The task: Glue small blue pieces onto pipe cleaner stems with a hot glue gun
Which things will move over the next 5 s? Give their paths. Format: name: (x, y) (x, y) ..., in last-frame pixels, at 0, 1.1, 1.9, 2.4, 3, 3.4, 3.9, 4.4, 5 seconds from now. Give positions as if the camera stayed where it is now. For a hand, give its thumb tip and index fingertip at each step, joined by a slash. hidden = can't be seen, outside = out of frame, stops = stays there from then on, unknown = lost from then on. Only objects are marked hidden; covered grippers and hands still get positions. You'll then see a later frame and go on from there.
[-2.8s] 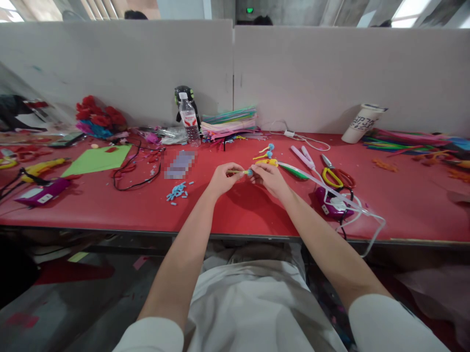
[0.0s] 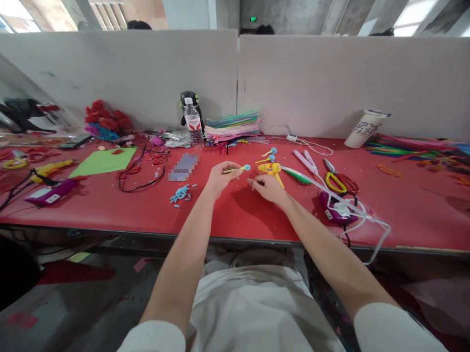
left hand: (243, 172)/(239, 169) (243, 173)/(240, 170) (235, 167)/(232, 164) (235, 167)/(233, 164) (237, 168)/(235, 168) (239, 169)/(237, 167) (247, 176)/(246, 175) (249, 177)/(245, 181) (248, 176)/(243, 180)
right hand: (249, 181)/(256, 192) (254, 178)/(249, 172) (250, 179)/(249, 186) (249, 183)/(246, 182) (252, 179)/(254, 188) (249, 181)/(250, 184) stops

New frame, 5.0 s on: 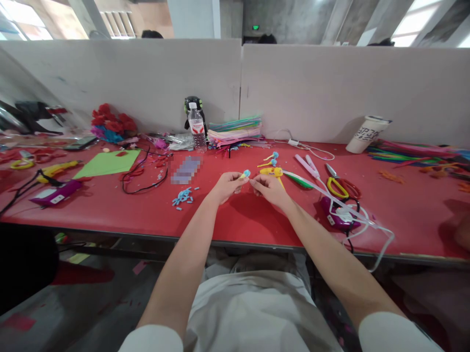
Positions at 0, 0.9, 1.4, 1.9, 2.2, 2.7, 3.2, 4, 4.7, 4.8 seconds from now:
yellow pipe cleaner stem with blue tip: (245, 175) (245, 177) (241, 174) (248, 180) (251, 183) (242, 175) (230, 166) (230, 168) (243, 172) (242, 170)
left hand: (250, 179)/(246, 183) (251, 181)/(246, 187) (250, 177)/(240, 184) (259, 186)/(254, 185) (260, 185)/(253, 190) (251, 175)/(246, 183) (241, 168)/(238, 176) (238, 168)/(231, 177) (245, 179)/(238, 182) (242, 176)/(241, 179)
right hand: (251, 181)/(254, 188) (251, 182)/(254, 189) (251, 183)/(254, 189) (247, 193)/(248, 180) (246, 193)/(247, 182) (248, 191)/(250, 181) (249, 190)/(252, 180) (250, 190)/(251, 182) stops

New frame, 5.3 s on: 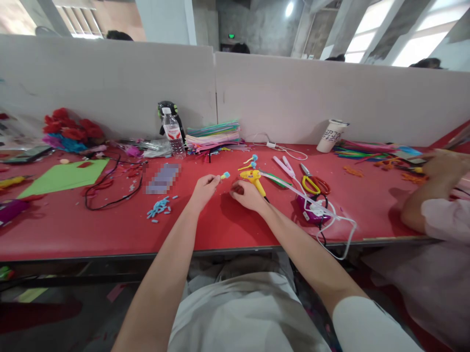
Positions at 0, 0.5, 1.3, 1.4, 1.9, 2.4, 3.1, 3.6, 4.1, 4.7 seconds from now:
yellow pipe cleaner stem with blue tip: (224, 176) (226, 180) (228, 185) stops
right hand: (232, 193)/(231, 190) (232, 191)/(235, 182) (231, 186)/(232, 184) (231, 186)/(231, 186) (231, 192)/(231, 180) (230, 192)/(229, 184) (230, 193)/(229, 182) (230, 194)/(229, 180) (230, 189)/(230, 187) (230, 191)/(230, 185)

